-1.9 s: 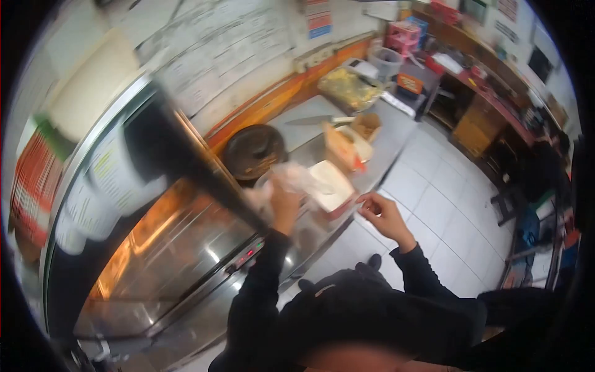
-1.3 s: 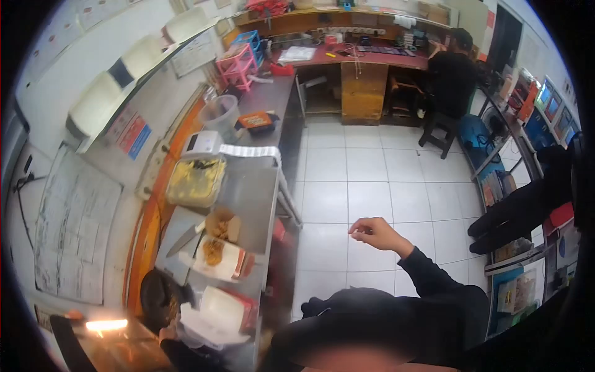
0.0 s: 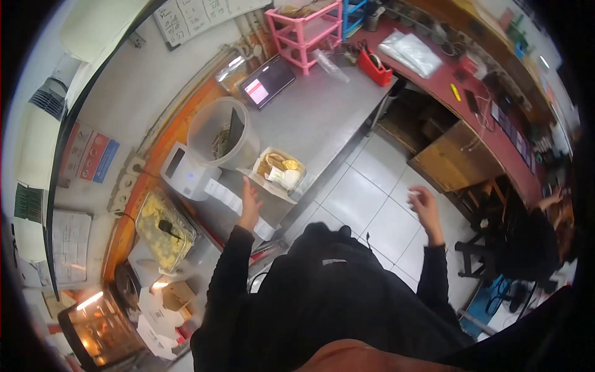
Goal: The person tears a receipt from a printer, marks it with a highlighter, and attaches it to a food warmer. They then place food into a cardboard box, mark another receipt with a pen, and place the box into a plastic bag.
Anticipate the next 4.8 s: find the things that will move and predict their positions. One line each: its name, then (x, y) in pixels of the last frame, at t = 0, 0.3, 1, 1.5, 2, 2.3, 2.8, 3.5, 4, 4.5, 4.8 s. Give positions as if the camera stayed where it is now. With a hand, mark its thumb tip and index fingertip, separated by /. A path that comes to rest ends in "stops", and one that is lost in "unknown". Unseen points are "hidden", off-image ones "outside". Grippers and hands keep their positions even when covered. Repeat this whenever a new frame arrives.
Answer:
orange cardboard food box: (278, 174) (281, 165) (315, 110) stops
highlighted paper receipt: (276, 175) (276, 175) (306, 105) (329, 51) (342, 33) (334, 48) (318, 101) (311, 142) (308, 111) (316, 91) (322, 84)
black pen: hidden hidden hidden hidden (366, 48) (368, 34) (354, 40) (328, 54) (308, 77) (347, 5) (356, 5)
dark sauce packet: hidden hidden hidden hidden hidden hidden hidden (317, 57) (312, 100) hidden hidden
left hand: (243, 178)/(250, 181) (247, 167)/(265, 165) (287, 112)/(287, 120) (326, 12)/(319, 11) outside (327, 4)/outside (309, 55)/(299, 44) (295, 104)/(283, 93) (284, 87)/(276, 60) (290, 68)/(287, 39) (300, 58)/(296, 31)
right hand: (410, 196)/(410, 191) (305, 153)/(306, 147) (315, 92)/(314, 92) (354, 29)/(351, 30) (367, 49)/(369, 49) (364, 32)/(363, 28) (298, 43)/(296, 38) (321, 59)/(319, 62) (303, 81)/(299, 84) (340, 6)/(329, 20) (350, 18)/(341, 16)

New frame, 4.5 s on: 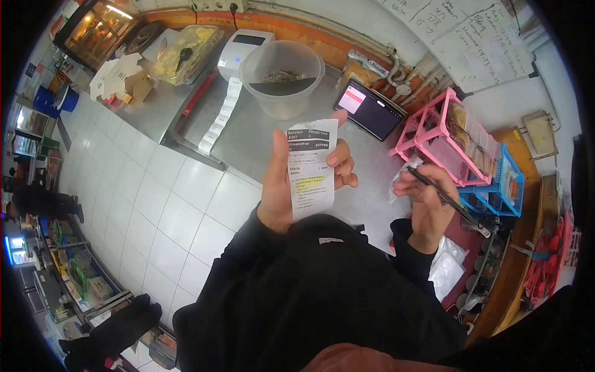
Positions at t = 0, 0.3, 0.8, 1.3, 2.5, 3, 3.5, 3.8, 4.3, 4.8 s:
highlighted paper receipt: (311, 170) (345, 198) (375, 224) (384, 229) (415, 228) (435, 210) (477, 218) (482, 221) (509, 210) (395, 157)
black pen: (448, 201) (442, 219) (414, 235) (412, 234) (420, 243) (453, 220) (435, 226) hidden hidden hidden
left hand: (269, 127)/(339, 110) (285, 137)/(358, 120) (297, 152)/(380, 138) (304, 153)/(381, 138) (336, 152)/(393, 136) (357, 150)/(409, 135) (415, 161)/(451, 156) (419, 169)/(454, 163) (399, 164)/(426, 158) (311, 189)/(303, 182)
right hand: (442, 188)/(415, 172) (413, 209)/(415, 193) (367, 220)/(371, 212) (361, 215)/(371, 210) (377, 230)/(385, 225) (450, 213)/(446, 212) (430, 224)/(434, 224) (442, 220)/(447, 222) (422, 221)/(421, 217) (370, 176)/(373, 169)

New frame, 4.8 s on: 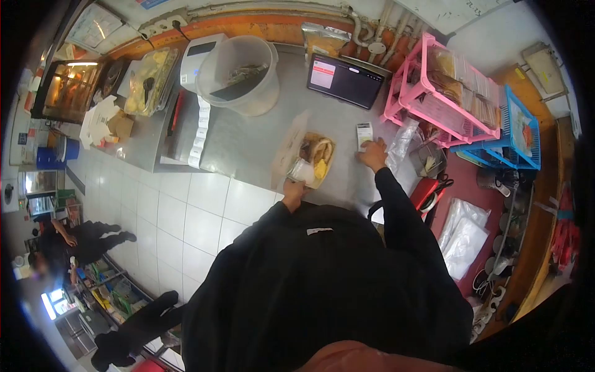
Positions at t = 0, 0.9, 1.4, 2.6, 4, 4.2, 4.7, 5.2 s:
orange cardboard food box: (311, 159) (296, 160) (306, 167) (304, 167) (315, 158) (318, 154) (331, 169) (344, 170)
highlighted paper receipt: (364, 136) (357, 179) stops
left hand: (303, 178)/(295, 172) (276, 139)/(276, 126) (286, 165)/(288, 151) (283, 152)/(288, 158) (304, 173)/(314, 139) (309, 170)/(317, 135) (325, 188)/(329, 147) (335, 189)/(343, 147)
right hand: (360, 152)/(363, 143) (328, 149)/(336, 139) (338, 176)/(360, 168) (326, 169)/(326, 169) (315, 174)/(321, 140) (347, 164)/(352, 150) (430, 215)/(426, 219) (398, 234)/(396, 237)

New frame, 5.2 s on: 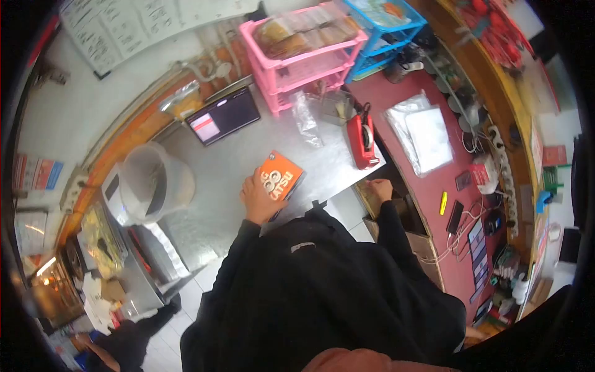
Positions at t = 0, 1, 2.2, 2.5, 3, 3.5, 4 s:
orange cardboard food box: (277, 181) (243, 218) stops
highlighted paper receipt: (286, 181) (286, 181) (275, 187) (276, 186) (303, 141) (321, 130) (313, 139)
left hand: (283, 201)/(259, 168) (241, 231)/(238, 205) (246, 215)/(248, 197) (232, 182)/(230, 163) (296, 187)/(276, 157) (321, 172)/(300, 129) (312, 185)/(293, 142)
right hand: (367, 181)/(368, 184) (257, 209)/(265, 213) (271, 196)/(268, 168) (277, 211)/(277, 186) (310, 178)/(311, 168) (376, 147)/(372, 149) (377, 160)/(378, 165)

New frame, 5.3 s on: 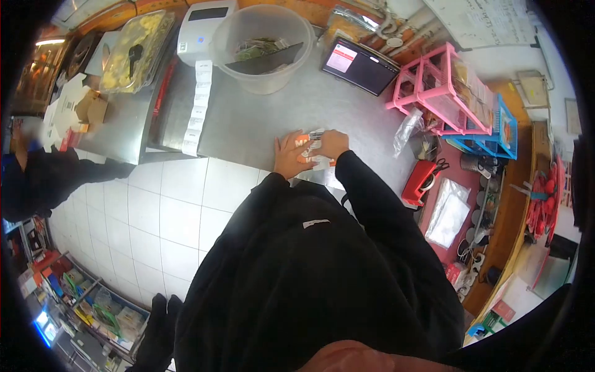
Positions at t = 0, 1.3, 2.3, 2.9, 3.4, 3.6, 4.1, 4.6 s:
long strip of printed labels: (198, 109) (188, 105) (180, 91) (183, 112) (188, 107) (192, 109) (198, 113) (202, 114)
left hand: (314, 164)/(312, 141) (154, 77)/(169, 76) (117, 103)/(131, 53) (147, 141)/(140, 130) (159, 136)/(157, 133) (163, 139)/(162, 137) (179, 149)/(176, 148) (190, 162)/(192, 156)
right hand: (310, 154)/(324, 145) (167, 153)/(165, 137) (162, 154)/(165, 132) (165, 143)/(165, 128) (171, 151)/(171, 138) (176, 153)/(177, 138) (188, 168)/(187, 150) (200, 166)/(202, 158)

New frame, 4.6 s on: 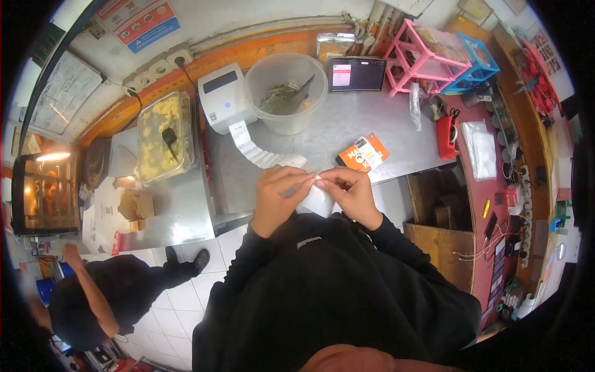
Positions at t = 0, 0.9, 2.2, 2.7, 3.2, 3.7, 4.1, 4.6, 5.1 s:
long strip of printed labels: (274, 159) (300, 178) (271, 160) stops
small white sticker label: hidden hidden (402, 190) (409, 173) (376, 168) (372, 165) stops
left hand: (311, 183)/(312, 177) (367, 217)/(366, 215) (403, 206)/(410, 201) (377, 166)/(383, 144) (371, 150)/(376, 143) (379, 158)/(377, 151) stops
right hand: (320, 183)/(317, 178) (377, 218)/(373, 213) (407, 191)/(403, 195) (414, 175)/(407, 179) (377, 167)/(377, 173) (374, 167)/(377, 174) (375, 170)/(371, 175) (373, 169)/(373, 175) (373, 165)/(370, 172)

